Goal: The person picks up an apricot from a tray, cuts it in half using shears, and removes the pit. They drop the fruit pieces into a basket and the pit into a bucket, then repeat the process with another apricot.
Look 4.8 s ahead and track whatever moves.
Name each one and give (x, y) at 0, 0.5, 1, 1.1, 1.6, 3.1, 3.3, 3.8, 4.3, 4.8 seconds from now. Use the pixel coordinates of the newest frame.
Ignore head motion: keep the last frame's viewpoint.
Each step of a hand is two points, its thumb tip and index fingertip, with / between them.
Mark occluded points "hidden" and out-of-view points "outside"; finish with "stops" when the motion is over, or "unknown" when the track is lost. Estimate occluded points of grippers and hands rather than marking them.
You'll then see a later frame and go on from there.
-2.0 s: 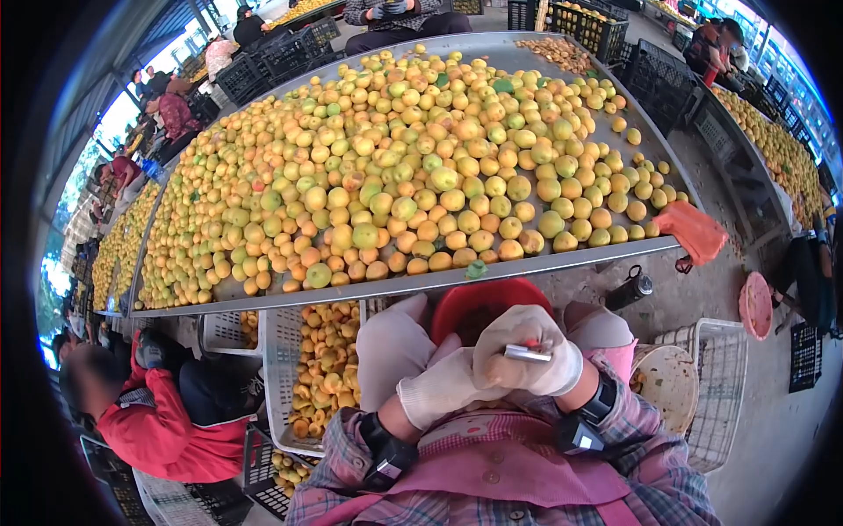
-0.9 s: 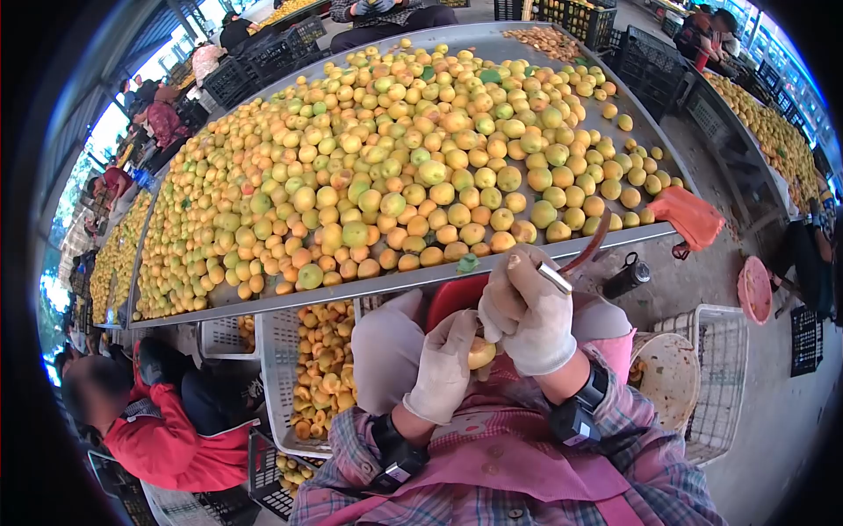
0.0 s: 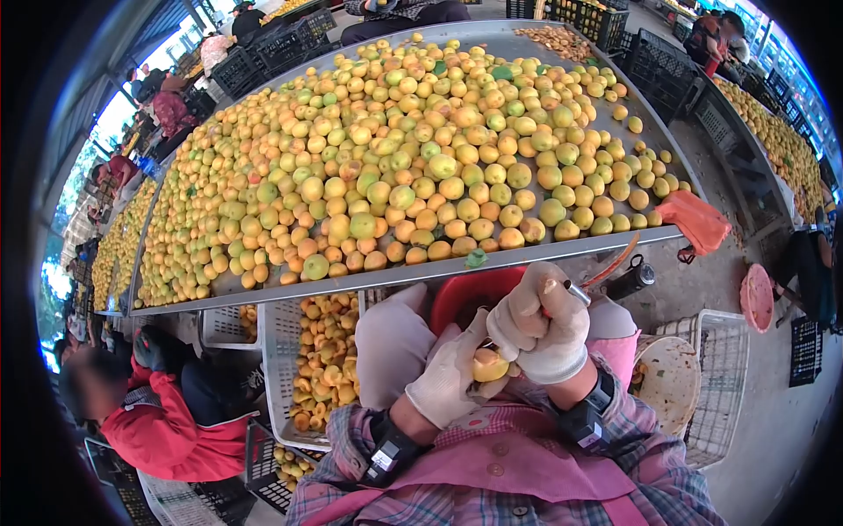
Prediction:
red-handled curved pitting knife: (570, 291) (573, 288) (486, 307) (485, 308) (476, 312) (570, 283) (574, 280) (575, 280) (556, 271) (556, 291)
yellow apricot: (491, 364) (489, 360) (451, 298) (451, 303) (450, 323) hidden hidden hidden hidden hidden
orange apricot: (481, 229) (481, 229) (481, 229) (481, 229) (481, 229) hidden hidden (497, 209) (512, 271) (494, 288)
left hand: (508, 373)/(500, 314) (506, 350)/(503, 320) (451, 298)/(452, 286) (455, 299)/(454, 289) (435, 295)/(449, 297) (501, 225)/(494, 203) (498, 221)/(494, 205) (505, 213)/(499, 203) (523, 289)/(514, 251) (504, 315)/(492, 271)
right hand: (552, 275)/(541, 313) (563, 267)/(549, 310) (460, 313)/(456, 295) (460, 318)/(456, 296) (458, 332)/(446, 308) (558, 284)/(545, 280) (560, 281)/(548, 280) (562, 279)/(547, 278) (535, 270)/(525, 261) (542, 287)/(523, 281)

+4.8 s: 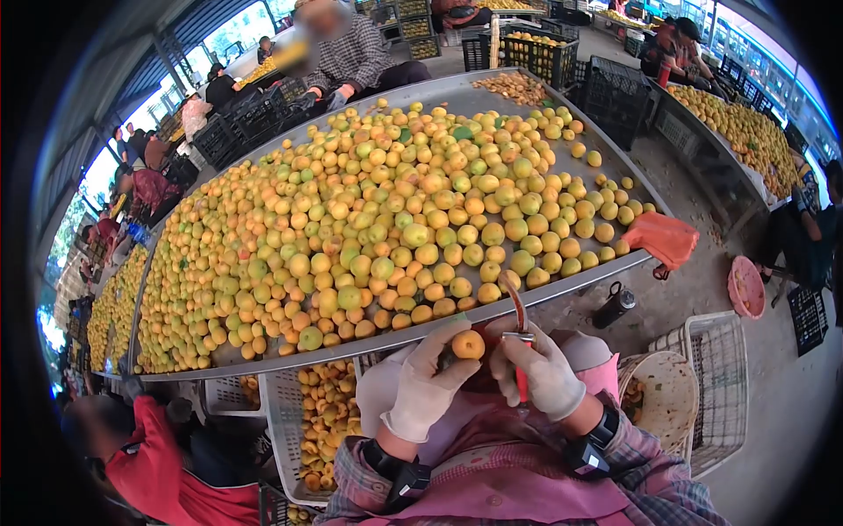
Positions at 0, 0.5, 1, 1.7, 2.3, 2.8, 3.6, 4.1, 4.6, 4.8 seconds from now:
red-handled curved pitting knife: (520, 341) (508, 341) (496, 358) (488, 345) (496, 345) (496, 362) stops
orange apricot: (468, 345) (464, 351) (472, 359) (469, 349) (448, 340) (459, 344) (471, 349) stops
left hand: (479, 366)/(464, 330) (468, 371)/(463, 335) (479, 376)/(472, 340) (481, 364)/(464, 332) (447, 351)/(443, 325) (455, 353)/(456, 335) (474, 355)/(478, 342) (480, 351)/(475, 333) (477, 351)/(472, 329) (478, 359)/(470, 335)
right hand: (505, 340)/(491, 336) (508, 339)/(489, 335) (485, 359)/(482, 321) (495, 330)/(481, 350) (494, 339)/(482, 348) (485, 368)/(480, 338) (484, 370)/(483, 335) (488, 366)/(485, 325) (480, 366)/(481, 320) (480, 366)/(482, 319)

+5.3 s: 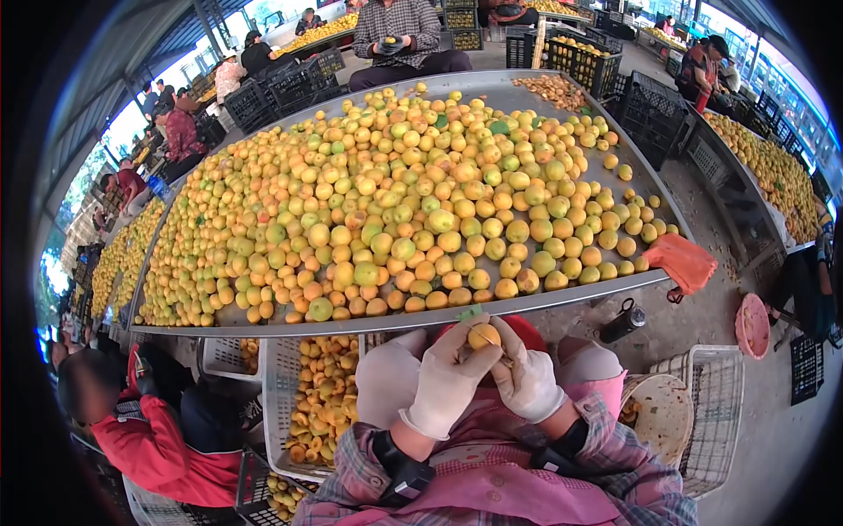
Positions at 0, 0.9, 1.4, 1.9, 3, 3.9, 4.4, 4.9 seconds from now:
red-handled curved pitting knife: (506, 359) (504, 361) (504, 362) (503, 369) (481, 393) (517, 345) (568, 330) (526, 351)
orange apricot: (483, 338) (485, 339) (483, 346) (481, 352) (460, 371) (376, 355) (485, 358) (481, 358)
left hand: (494, 349)/(487, 325) (494, 350)/(486, 324) (494, 355)/(488, 337) (496, 362)/(485, 344) (462, 375)/(467, 369) (380, 362)/(379, 341) (491, 369)/(494, 346) (492, 370)/(494, 352)
right hand: (489, 362)/(502, 316) (487, 364)/(499, 314) (485, 374)/(485, 325) (487, 374)/(482, 329) (468, 392)/(459, 347) (505, 327)/(507, 356) (543, 306)/(544, 327) (496, 338)/(501, 348)

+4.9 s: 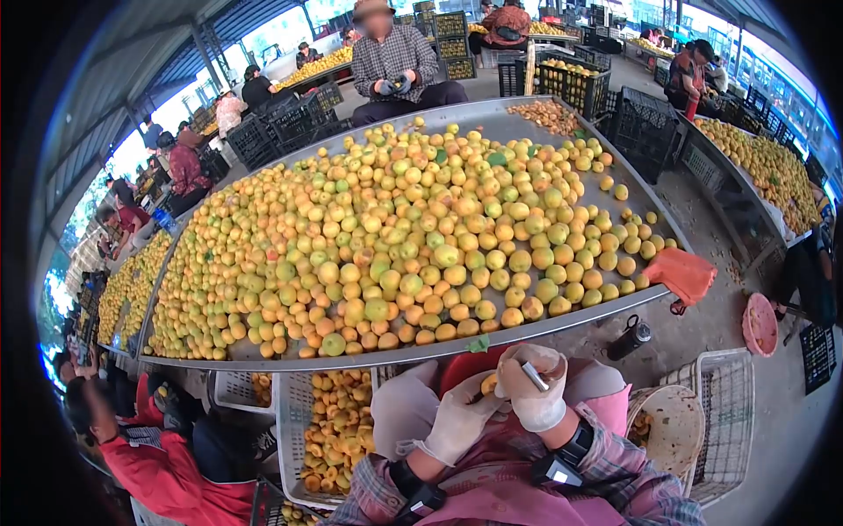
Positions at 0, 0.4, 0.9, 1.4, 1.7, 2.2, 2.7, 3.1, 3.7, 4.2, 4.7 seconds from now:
red-handled curved pitting knife: (531, 375) (560, 340) (564, 343) (532, 353) (535, 367) (548, 353) (547, 360) (555, 325) (603, 280) (545, 303) (530, 296)
orange apricot: (490, 384) (493, 390) (501, 388) (506, 404) (507, 416) (475, 385) (483, 368) (349, 388) hidden hidden hidden
left hand: (502, 394)/(502, 378) (503, 403)/(504, 382) (498, 390)/(508, 375) (498, 392)/(513, 386) (508, 417)/(521, 403) (485, 388)/(489, 375) (491, 371)/(493, 355) (359, 390)/(356, 379) (367, 375)/(365, 365) (434, 358)/(436, 349) (445, 363)/(448, 353)
right hand: (502, 365)/(508, 374) (538, 329)/(544, 358) (530, 343)/(540, 364) (495, 373)/(497, 372) (508, 371)/(516, 378) (527, 343)/(531, 369) (523, 355)/(531, 374) (535, 326)/(535, 328) (594, 279)/(597, 274) (536, 306)/(543, 302) (524, 304)/(530, 289)

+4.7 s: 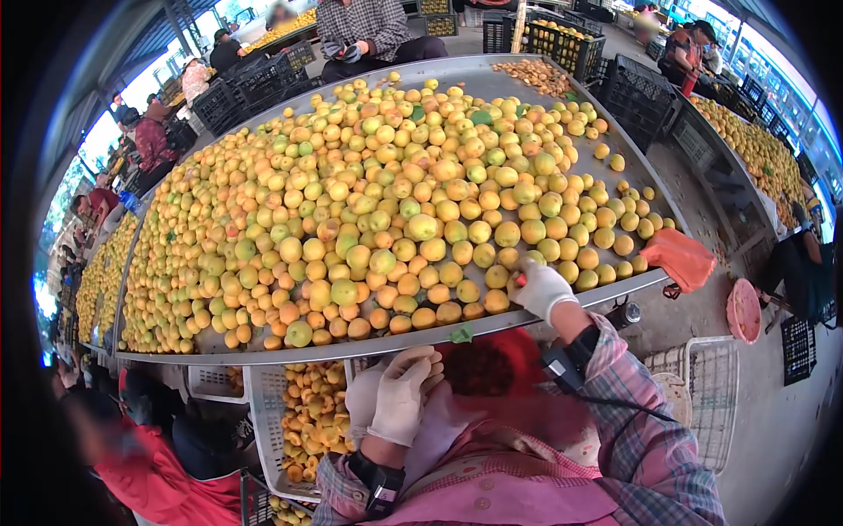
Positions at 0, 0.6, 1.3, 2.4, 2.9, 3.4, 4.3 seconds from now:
red-handled curved pitting knife: (520, 277) (645, 387) (686, 440) (692, 451) (683, 453) (678, 453) (693, 446)
blemished yellow-green apricot: (515, 287) (621, 379) (677, 425) (693, 434) (687, 417) (684, 412) (698, 403)
left hand: (425, 362)/(428, 349) (622, 396)/(625, 361) (682, 433)/(679, 409) (702, 445)/(690, 418) (688, 436)/(688, 398) (682, 423)/(685, 389) (683, 410)/(708, 403)
right hand: (514, 286)/(520, 268) (621, 404)/(630, 348) (686, 445)/(677, 441) (691, 454)/(681, 450) (689, 447)/(672, 461) (682, 451)/(670, 467) (697, 434)/(695, 450)

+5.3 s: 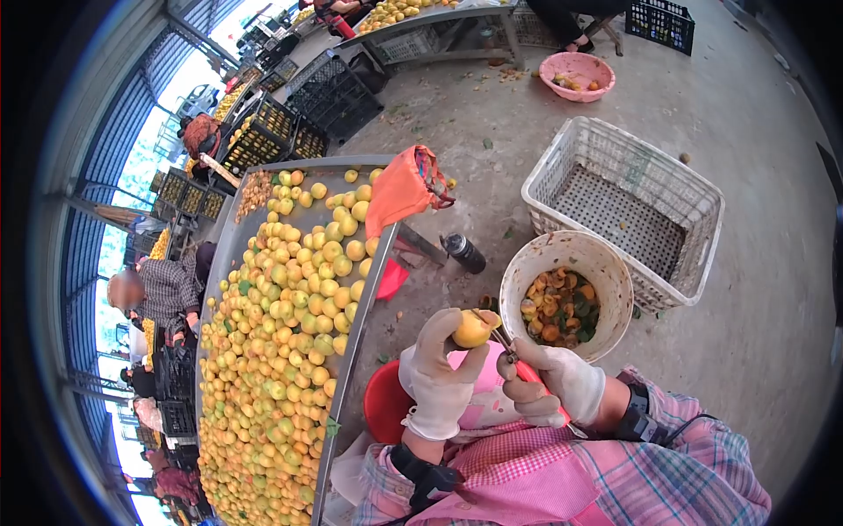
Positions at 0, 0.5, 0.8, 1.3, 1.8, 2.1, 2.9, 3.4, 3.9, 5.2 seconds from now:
red-handled curved pitting knife: (516, 360) (519, 357) (518, 356) (525, 356) (534, 338) (513, 352) (496, 370) (492, 376) (489, 373) (474, 387)
blemished yellow-green apricot: (472, 329) (478, 330) (480, 331) (485, 341) (432, 335) (420, 347) (422, 377) (419, 382) (423, 373) (425, 371)
left hand: (475, 346)/(460, 316) (490, 347)/(466, 320) (485, 344)/(472, 320) (487, 352)/(476, 329) (409, 344)/(425, 318) (389, 353)/(424, 328) (387, 384)/(434, 347) (384, 393)/(434, 359) (390, 387)/(430, 348) (407, 388)/(425, 350)
right hand: (522, 338)/(514, 375) (521, 338)/(514, 374) (523, 335)/(518, 366) (531, 324)/(527, 355) (538, 336)/(534, 355) (508, 358)/(507, 361) (486, 381)/(486, 374) (480, 390)/(485, 377) (475, 387)/(480, 380) (475, 385)/(490, 412)

